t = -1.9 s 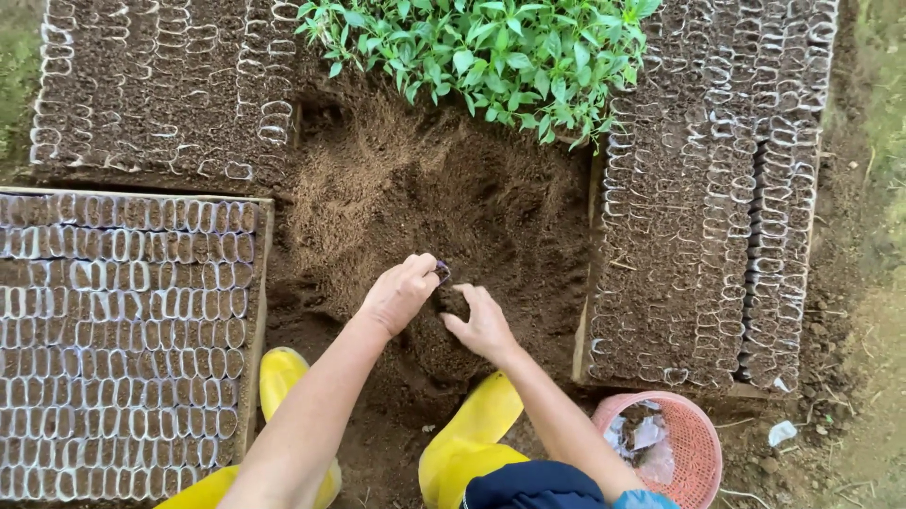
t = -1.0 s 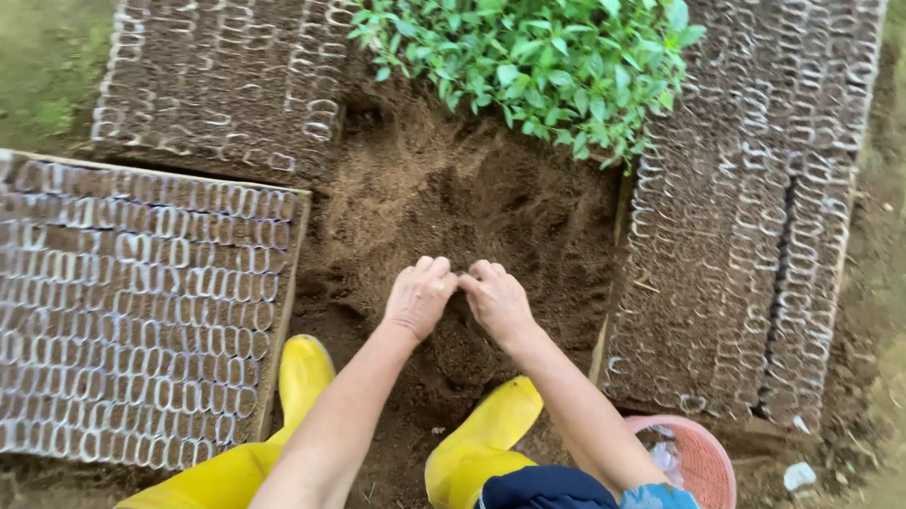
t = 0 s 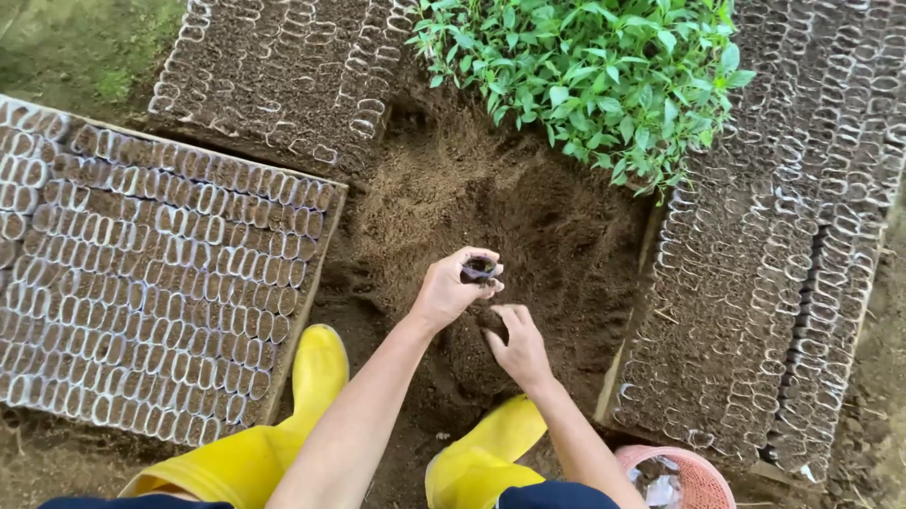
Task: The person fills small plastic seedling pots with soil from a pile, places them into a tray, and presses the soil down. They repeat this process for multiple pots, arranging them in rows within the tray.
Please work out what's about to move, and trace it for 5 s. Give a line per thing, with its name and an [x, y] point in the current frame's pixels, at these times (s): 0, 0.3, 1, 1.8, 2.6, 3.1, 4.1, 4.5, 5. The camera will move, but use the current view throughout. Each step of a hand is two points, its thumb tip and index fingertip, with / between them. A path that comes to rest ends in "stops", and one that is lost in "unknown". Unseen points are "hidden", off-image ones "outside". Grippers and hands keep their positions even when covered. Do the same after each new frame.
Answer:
small plastic seedling pot: [478, 270] [494, 285] [491, 289] [498, 288] [494, 299] [489, 264] [483, 275] [483, 298] [479, 310]
left hand: [504, 291]/[501, 259] [501, 297]/[509, 272] [504, 315]/[516, 291] [496, 288]/[502, 276] [499, 324]/[522, 282] [504, 289]/[503, 254] [506, 300]/[513, 265] [477, 325]/[498, 296] [478, 289]/[514, 275]
right hand: [488, 332]/[492, 307] [558, 271]/[549, 267] [499, 307]/[498, 291] [536, 301]/[518, 264] [520, 324]/[507, 306] [481, 341]/[492, 302] [516, 276]/[493, 272] [474, 324]/[488, 316] [500, 314]/[492, 304]

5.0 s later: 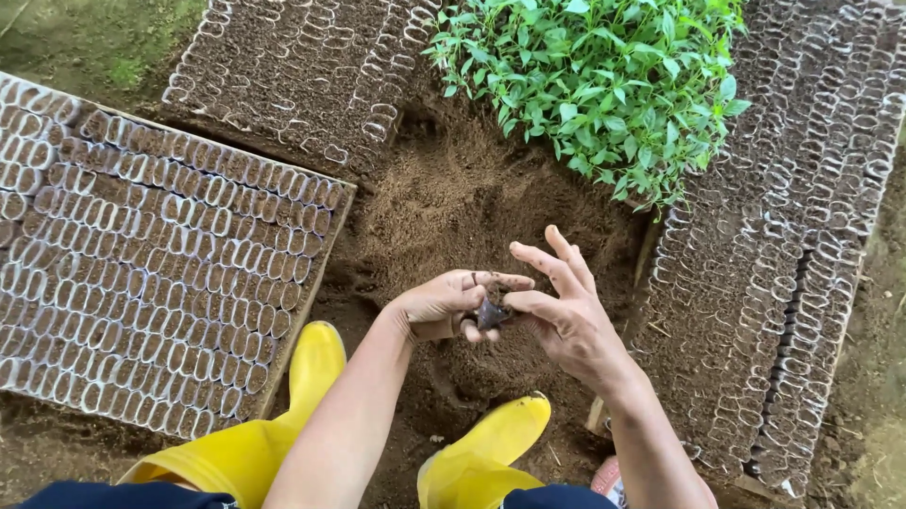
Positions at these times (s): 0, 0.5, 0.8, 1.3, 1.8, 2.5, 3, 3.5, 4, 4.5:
small plastic seedling pot: [490, 312] [488, 264] [495, 278] [495, 287] [515, 291] [520, 307] [503, 274] [500, 282] [490, 284] [484, 275]
left hand: [491, 292]/[525, 281] [510, 292]/[517, 258] [510, 305]/[516, 269] [508, 316]/[524, 286] [506, 299]/[530, 259] [521, 308]/[530, 295] [516, 307]/[520, 258] [516, 305]/[516, 273] [510, 312]/[517, 286] [498, 305]/[502, 266]
right hand: [511, 317]/[503, 307] [482, 349]/[487, 320] [546, 295]/[542, 285] [541, 312]/[502, 293] [529, 311]/[524, 297] [565, 325]/[523, 294] [502, 339]/[506, 306] [534, 285]/[535, 270] [543, 311]/[502, 284] [486, 357]/[483, 331]

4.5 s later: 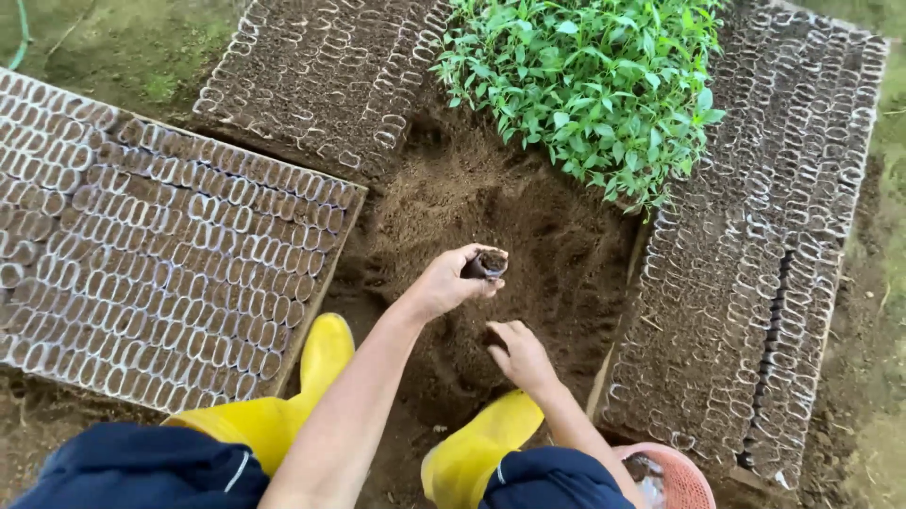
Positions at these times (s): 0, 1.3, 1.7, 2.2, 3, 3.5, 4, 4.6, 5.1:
small plastic seedling pot: [487, 264] [522, 356] [517, 393] [513, 461] [476, 490] [250, 343] [76, 163] [256, 195] [245, 206]
left hand: [501, 292]/[504, 257] [490, 325]/[524, 334] [501, 339]/[529, 342] [505, 473]/[547, 430] outside/[511, 453] [306, 377]/[297, 325] [165, 181]/[145, 133] [112, 200]/[128, 190] [127, 160]/[140, 137]
right hand: [489, 349]/[486, 324] [551, 393]/[558, 374] [548, 435]/[533, 434] outside outside [370, 473]/[184, 485] [2, 226]/outside [264, 202]/[243, 177] [251, 210]/[234, 196]

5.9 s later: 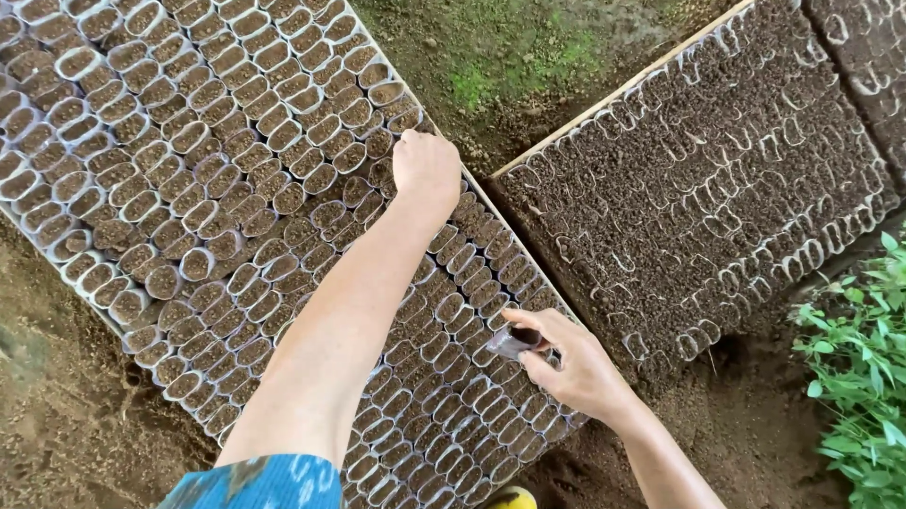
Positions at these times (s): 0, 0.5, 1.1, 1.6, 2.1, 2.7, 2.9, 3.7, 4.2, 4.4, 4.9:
small plastic seedling pot: [514, 341] [541, 259] [420, 127] [407, 141] [406, 151] [401, 154] [398, 155] [415, 131] [448, 125] [447, 124] [408, 136]
left hand: [434, 175]/[433, 164] [441, 164]/[431, 172] [458, 164]/[443, 158] [440, 188]/[434, 160] [427, 197]/[432, 178] [395, 178]/[391, 139] [385, 183]/[392, 142] [401, 157]/[417, 161] [454, 160]/[439, 164] [460, 163]/[442, 175] [450, 169]/[438, 168]
right hand: [527, 355]/[508, 309] [555, 280]/[543, 234] [450, 135]/[426, 118] [443, 140]/[412, 132] [441, 145]/[416, 148] [433, 156]/[421, 169] [424, 163]/[421, 174] [454, 140]/[429, 125] [489, 135]/[459, 116] [487, 137]/[459, 120] [439, 143]/[418, 131]

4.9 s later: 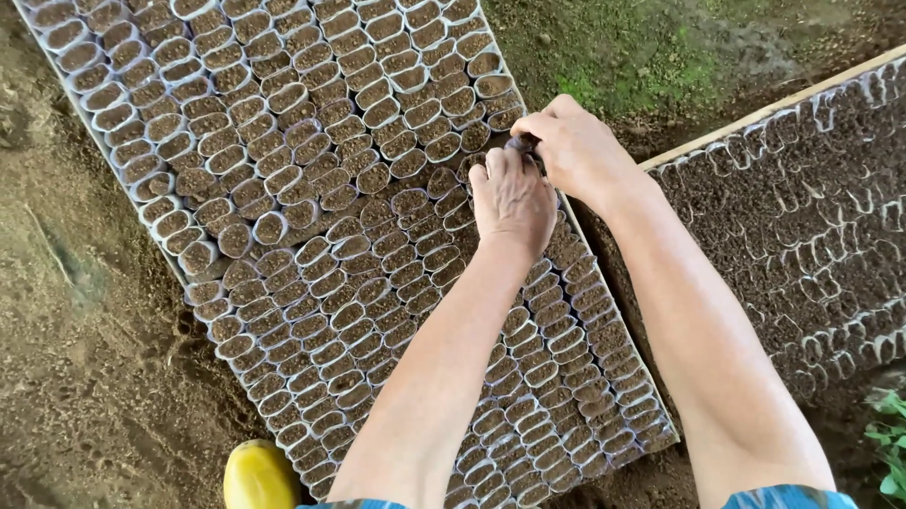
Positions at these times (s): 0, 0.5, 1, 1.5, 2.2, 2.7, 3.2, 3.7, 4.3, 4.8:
small plastic seedling pot: [522, 144] [509, 154] [508, 162] [510, 147] [518, 150] stops
left hand: [542, 181]/[525, 176] [540, 197]/[522, 175] [532, 216]/[533, 191] [504, 150]/[484, 159] [494, 152]/[490, 155] [487, 151]/[479, 151] [475, 149]/[484, 143] [485, 182]/[498, 148] [475, 170]/[488, 128] [502, 158]/[501, 171]
right hand: [539, 153]/[518, 136] [524, 163]/[513, 160] [534, 168]/[508, 167] [526, 160]/[508, 148] [533, 150]/[514, 141] [554, 165]/[523, 148] [557, 185]/[524, 154] [541, 195]/[562, 143] [485, 256]/[492, 191] [553, 167]/[542, 163]

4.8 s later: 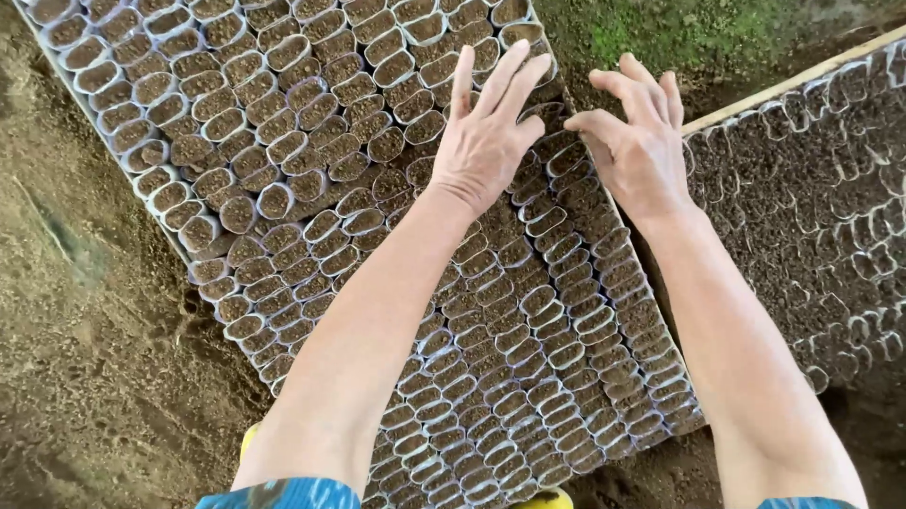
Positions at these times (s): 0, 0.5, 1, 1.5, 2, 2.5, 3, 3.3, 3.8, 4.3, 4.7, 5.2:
left hand: [527, 122]/[526, 136] [497, 101]/[517, 104] [457, 200]/[434, 140] [320, 294]/[283, 241] [387, 323]/[371, 262] outside [416, 382]/[407, 334] [415, 377]/[405, 329] [419, 380]/[413, 332] [422, 382]/[415, 331] [419, 382]/[412, 334] [444, 387]/[431, 332]
right hand: [583, 131]/[573, 126] [570, 122]/[563, 75] [461, 239]/[481, 175] [527, 156]/[552, 102] [522, 295]/[495, 285] outside/[785, 508] outside [733, 328]/[713, 318] [570, 112]/[556, 94] [369, 278]/[364, 224] [573, 158]/[601, 114] [543, 404]/[537, 380]

